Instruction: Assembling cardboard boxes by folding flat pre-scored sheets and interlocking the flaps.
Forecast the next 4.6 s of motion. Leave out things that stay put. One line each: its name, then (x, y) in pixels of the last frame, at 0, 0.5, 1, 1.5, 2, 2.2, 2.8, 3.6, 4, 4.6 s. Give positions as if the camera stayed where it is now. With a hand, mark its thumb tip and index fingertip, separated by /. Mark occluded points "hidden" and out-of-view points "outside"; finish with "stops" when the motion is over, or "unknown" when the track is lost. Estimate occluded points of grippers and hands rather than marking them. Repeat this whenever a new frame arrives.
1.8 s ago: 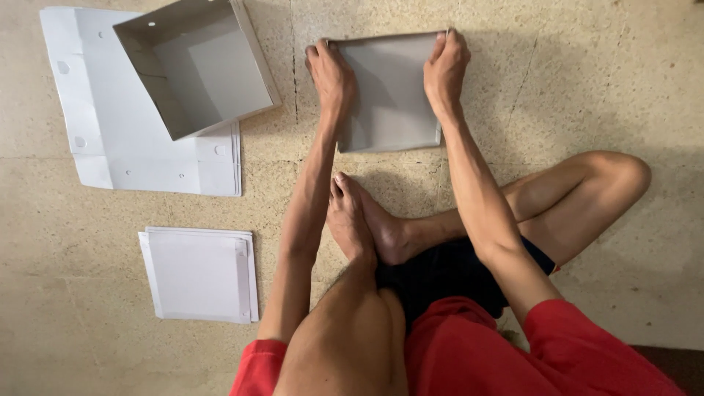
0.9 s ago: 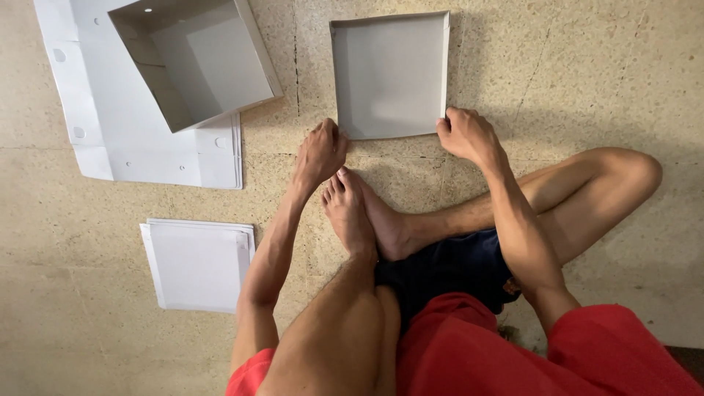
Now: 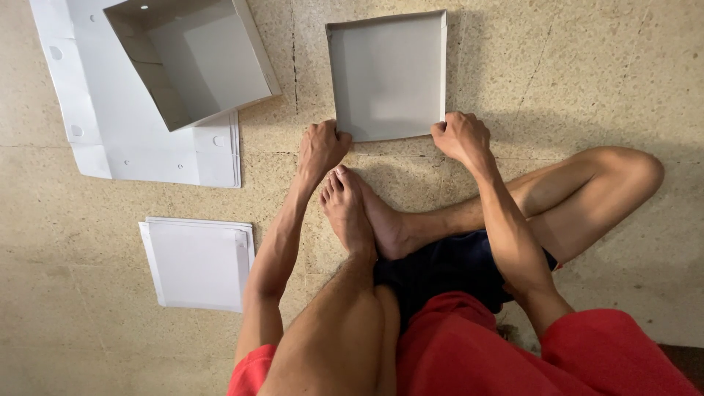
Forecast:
shallow white cardboard lid: (388, 77) (388, 78) (387, 77) (389, 78) (388, 77) (385, 71) (384, 60) (378, 63) (380, 62) (382, 57)
left hand: (342, 138)/(337, 145) (340, 136)/(335, 144) (340, 134)/(336, 145) (341, 133)/(337, 144) (344, 37)/(323, 43) (326, 21)/(324, 28) (320, 11)/(327, 27) (315, 9)/(330, 4) (319, 2)/outside (347, 138)/(322, 102)
right hand: (439, 131)/(447, 139) (442, 128)/(447, 138) (441, 129)/(448, 138) (440, 126)/(449, 136) (435, 32)/(446, 31) (440, 8)/(443, 18) outside/(435, 11) outside outside (431, 117)/(442, 88)

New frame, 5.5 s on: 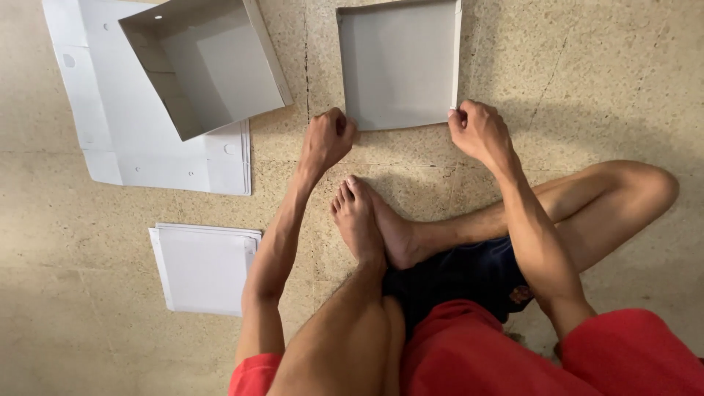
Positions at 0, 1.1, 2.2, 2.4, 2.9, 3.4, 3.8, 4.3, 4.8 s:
shallow white cardboard lid: (400, 66) (403, 74) (392, 63) (387, 42) (490, 95) (465, 95) (455, 94) (490, 109) (535, 153)
deep cardboard box base: (206, 64) (206, 64) (206, 64) (206, 64) (206, 64) (206, 64) (213, 67) (280, 83) (354, 95)
left hand: (352, 124)/(346, 131) (348, 131)/(341, 142) (327, 107)/(330, 94) (309, 107)/(315, 86) (359, 129)/(373, 114) (327, 125)/(320, 118) (291, 103)/(279, 91) (356, 122)/(348, 112) (434, 138)/(421, 126)
right hand: (448, 116)/(458, 124) (454, 124)/(461, 132) (446, 106)/(463, 122) (451, 99)/(470, 111) (415, 88)/(385, 60) (394, 79)/(359, 68) (399, 80)/(365, 71) (438, 86)/(401, 74) (520, 126)/(485, 105)

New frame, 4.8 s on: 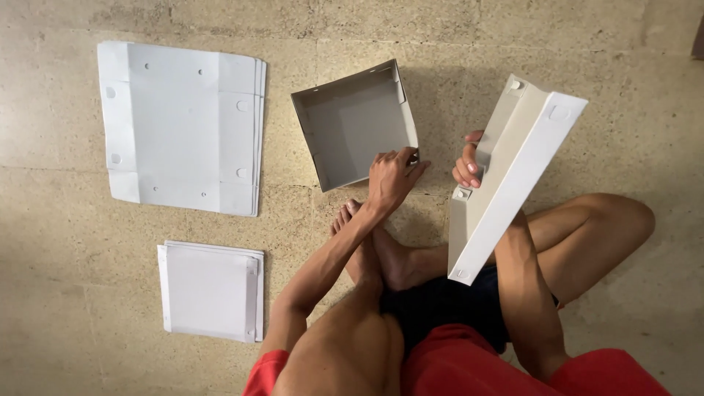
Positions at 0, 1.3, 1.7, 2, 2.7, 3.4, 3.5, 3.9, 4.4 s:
shallow white cardboard lid: (513, 174) (367, 138) (362, 120) stops
left hand: (426, 164)/(415, 153) (317, 152)/(311, 152) (311, 131)/(308, 132) (310, 130)/(308, 130) (322, 153)/(323, 156) (316, 157)/(322, 158) (318, 154)/(318, 151) (311, 87)/(313, 86) (313, 115)/(291, 94)
right hand: (499, 150)/(467, 132) (418, 118)/(422, 124) (410, 102)/(414, 106) (402, 105)/(409, 92) (413, 138)/(414, 127) (421, 141)/(419, 129) (420, 143)/(418, 130) (377, 147)/(403, 113) (370, 127)/(400, 90)

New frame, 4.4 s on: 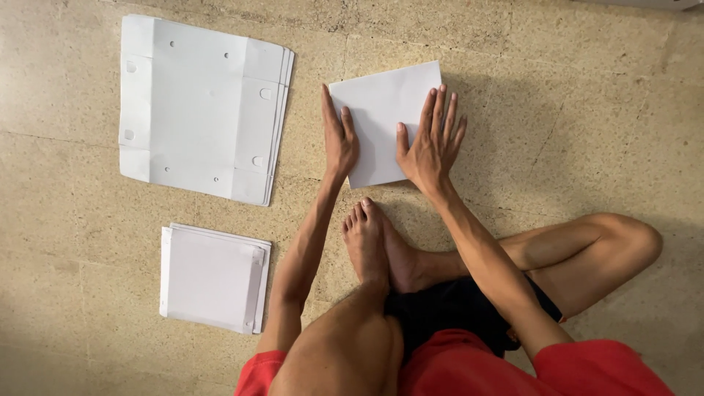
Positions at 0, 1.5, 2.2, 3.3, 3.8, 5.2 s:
shallow white cardboard lid: (389, 123) (389, 125) (400, 130) (443, 173) (402, 156) (428, 133)
deep cardboard box base: hidden hidden (402, 137) (432, 179) (394, 163) (424, 152)
left hand: (342, 109)/(322, 85) (338, 135)/(329, 114) (340, 131)/(341, 122) (415, 189)/(391, 161) (383, 174)/(355, 151) (349, 176)/(359, 147)
right hand: (399, 125)/(433, 92) (414, 127)/(435, 93) (420, 158)/(444, 130) (430, 147)/(459, 104) (420, 139)/(431, 99) (411, 192)/(425, 175)

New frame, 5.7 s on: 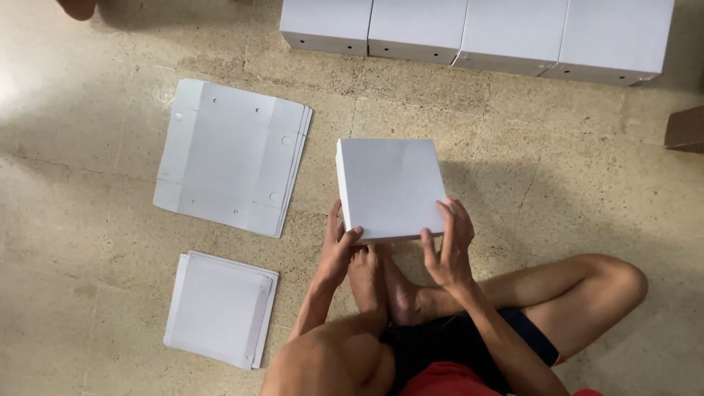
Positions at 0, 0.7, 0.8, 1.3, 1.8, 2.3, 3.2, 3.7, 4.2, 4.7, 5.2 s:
shallow white cardboard lid: (392, 188) (343, 98) (337, 72) outside outside outside outside outside outside outside outside
deep cardboard box base: (391, 198) (356, 90) (351, 75) (327, 2) (326, 11) (325, 14) stops
left hand: (366, 223)/(340, 195) (286, 130)/(286, 114) (277, 102)/(280, 92) outside/(278, 11) outside/(282, 3) outside/(279, 5) outside/(277, 5) outside/(283, 4) (254, 13)/(255, 11) (175, 139)/(167, 139) (198, 193)/(176, 214)
right hand: (423, 233)/(436, 202) (374, 114)/(384, 110) (369, 95)/(378, 92) outside/(364, 18) outside/(365, 18) outside/(362, 18) outside/(371, 14) outside/(371, 13) outside (253, 25)/(256, 2) (239, 121)/(243, 86)

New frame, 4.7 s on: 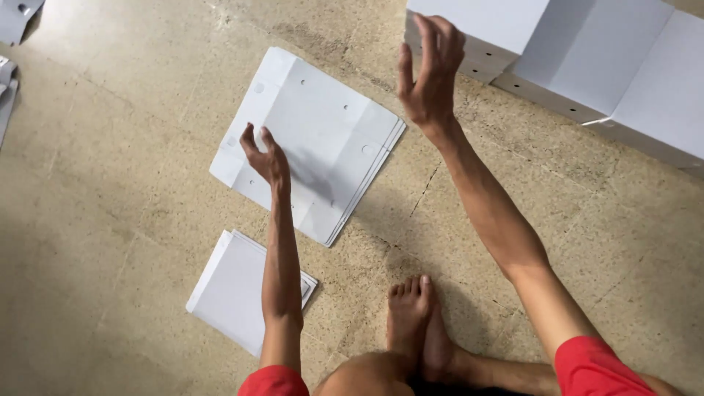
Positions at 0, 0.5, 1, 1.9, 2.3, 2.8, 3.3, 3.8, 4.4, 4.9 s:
large flat pre-scored cardboard sheet: (305, 145) (305, 145) (300, 145) (299, 148) (295, 151) (294, 153) (287, 149) (162, 138) (116, 183) (152, 176)
left hand: (260, 130)/(250, 123) (260, 182)/(232, 195) (248, 177)/(224, 189) (230, 189)/(230, 187) (237, 193)/(236, 186) (249, 196)/(245, 187) (257, 199)/(262, 189) (201, 216)/(211, 216) (169, 245)/(186, 240) (204, 240)/(215, 233)
right hand: (402, 44)/(415, 17) (328, 122)/(343, 84) (335, 138)/(349, 88) (337, 138)/(347, 89) (334, 138)/(346, 84) (333, 138)/(342, 83) (347, 130)/(349, 96) (421, 145)/(422, 129) (352, 164)/(347, 133) (364, 176)/(368, 140)

